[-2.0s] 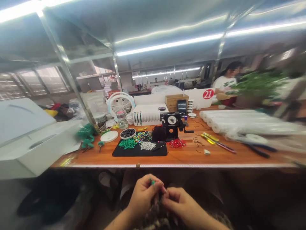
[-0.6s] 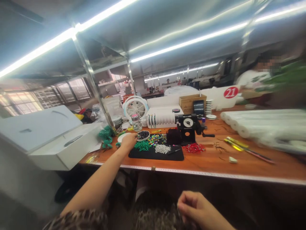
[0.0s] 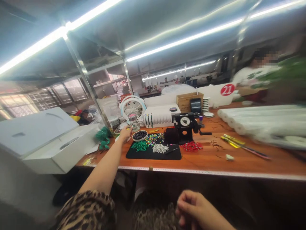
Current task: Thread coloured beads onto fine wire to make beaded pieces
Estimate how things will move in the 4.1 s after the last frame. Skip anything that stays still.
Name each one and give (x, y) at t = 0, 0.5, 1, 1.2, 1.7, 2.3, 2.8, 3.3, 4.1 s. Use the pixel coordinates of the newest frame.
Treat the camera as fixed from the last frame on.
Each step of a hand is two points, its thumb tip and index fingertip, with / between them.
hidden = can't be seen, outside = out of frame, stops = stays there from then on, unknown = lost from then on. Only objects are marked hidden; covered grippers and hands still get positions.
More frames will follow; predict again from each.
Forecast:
green beaded piece: (162, 186) (160, 180) (163, 185) (163, 185) (168, 195) (163, 184) (171, 189) (165, 182) (165, 182)
left hand: (135, 126)/(136, 128) (167, 182)/(166, 191) (168, 185)/(170, 193) (168, 186)/(171, 192) (173, 195)/(173, 188) (172, 185)/(172, 194) (178, 199)/(175, 197) (172, 186)/(169, 193) (170, 186)/(168, 192)
right hand: (175, 201)/(181, 207) (180, 188)/(183, 197) (180, 194)/(183, 205) (179, 195)/(182, 205) (175, 190)/(180, 205) (177, 193)/(180, 202) (175, 189)/(176, 197) (180, 193)/(180, 200) (180, 191)/(177, 194)

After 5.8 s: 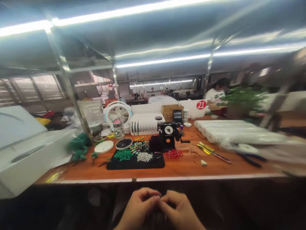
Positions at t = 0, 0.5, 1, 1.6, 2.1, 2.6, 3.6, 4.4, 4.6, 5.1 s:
green beaded piece: hidden hidden hidden (165, 203) (161, 210) (177, 190) (196, 167) stops
pink-handled thread snips: (220, 157) (220, 157) (220, 157) (220, 157) (220, 157) (220, 157) (230, 150) (174, 179) (170, 199) (170, 198)
left hand: (159, 197)/(158, 196) (135, 174)/(131, 181) (134, 162)/(132, 166) (138, 175)/(137, 183) (142, 172)/(143, 180) (143, 161)/(144, 166) (151, 183)/(148, 190) (149, 189)/(147, 193) (147, 194)/(146, 198) (149, 197)/(147, 200)
right hand: (158, 200)/(160, 209) (173, 214)/(170, 216) (181, 171)/(184, 178) (169, 209)/(172, 219) (175, 224)/outside (173, 202)/(175, 211) (229, 158)/(224, 157) (170, 184)/(170, 192) (171, 192)/(167, 218) (171, 189)/(174, 212)

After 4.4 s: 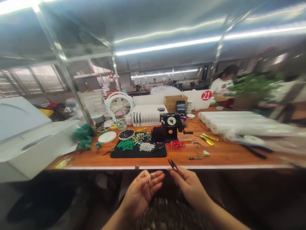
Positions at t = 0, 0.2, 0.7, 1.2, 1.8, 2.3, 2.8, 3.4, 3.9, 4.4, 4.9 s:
pink-handled thread snips: (175, 168) (171, 187) (171, 186) (205, 166) (234, 150) stops
thin brown cord: hidden hidden hidden hidden hidden hidden hidden hidden (173, 160) (172, 159) (168, 164)
left hand: (151, 177)/(148, 181) (148, 181)/(147, 185) (150, 184)/(148, 187) (150, 174)/(147, 178) (117, 132)/(116, 134) (114, 129)/(111, 131) (156, 135)/(153, 137) (156, 133)/(154, 137) (179, 167)/(175, 168) (177, 168)/(175, 172) (160, 160)/(161, 161)
right hand: (171, 173)/(170, 180) (171, 180)/(167, 202) (171, 177)/(174, 197) (207, 145)/(208, 142) (170, 156)/(173, 162) (170, 158)/(173, 164) (169, 156)/(172, 161) (170, 154)/(171, 159) (172, 154)/(171, 157) (172, 153)/(173, 158) (174, 160)/(173, 165)

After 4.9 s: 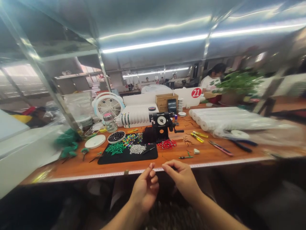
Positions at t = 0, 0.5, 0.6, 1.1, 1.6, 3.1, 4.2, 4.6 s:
thin brown cord: (158, 168) (156, 167) (147, 167) (149, 173) (150, 173) (153, 161) (164, 156) (163, 157)
left hand: (150, 165)/(151, 165) (147, 155)/(149, 154) (153, 159)/(154, 160) (160, 165)/(152, 180) (161, 166)/(154, 181) (161, 154)/(161, 156) (165, 156)/(164, 157) (163, 155)/(162, 158)
right hand: (163, 164)/(163, 169) (166, 165)/(167, 170) (165, 165)/(167, 172) (161, 168)/(163, 175) (160, 169)/(164, 177) (163, 156)/(167, 163) (165, 155)/(167, 160) (166, 158)/(167, 163)

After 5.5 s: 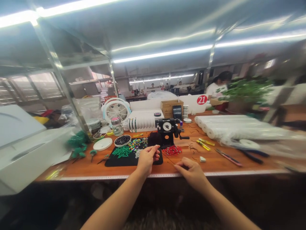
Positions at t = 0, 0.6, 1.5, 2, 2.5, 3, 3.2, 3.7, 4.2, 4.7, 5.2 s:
thin brown cord: (169, 158) (168, 162) (166, 165) (167, 172) (170, 168) (170, 168) (169, 162) (165, 162) (165, 163) (166, 163) (173, 156)
left hand: (159, 145)/(160, 147) (156, 147)/(156, 151) (153, 149)/(153, 154) (165, 163)/(167, 167) (149, 150)/(150, 152) (152, 147)/(153, 147) (159, 146)/(158, 147) (162, 158)/(158, 158) (161, 161)/(157, 163) (164, 162)/(162, 162) (167, 159)/(166, 159)
right hand: (175, 165)/(178, 171) (176, 167)/(177, 171) (176, 169)/(177, 171) (168, 171)/(170, 177) (171, 171)/(175, 178) (172, 170)/(175, 177) (172, 165)/(174, 171) (165, 164)/(169, 171) (164, 164)/(168, 171) (165, 158)/(166, 160) (182, 143)/(183, 146)

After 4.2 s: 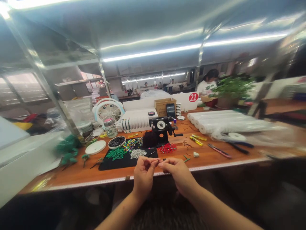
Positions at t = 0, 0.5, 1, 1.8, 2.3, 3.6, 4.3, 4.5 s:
thin brown cord: (160, 162) (161, 162) (168, 155) (165, 160) (163, 162) (167, 174) hidden hidden
left hand: (156, 161)/(152, 164) (159, 162)/(157, 161) (162, 158)/(161, 158) (162, 159)/(161, 159) (160, 163)/(163, 165) (174, 181)/(174, 183) (175, 182)/(172, 186) (174, 182)/(173, 186)
right hand: (159, 164)/(163, 170) (160, 158)/(162, 160) (176, 141)/(177, 144) (167, 158)/(164, 161) (167, 161)/(166, 166) (172, 159)/(173, 162) (171, 162)/(169, 160) unknown

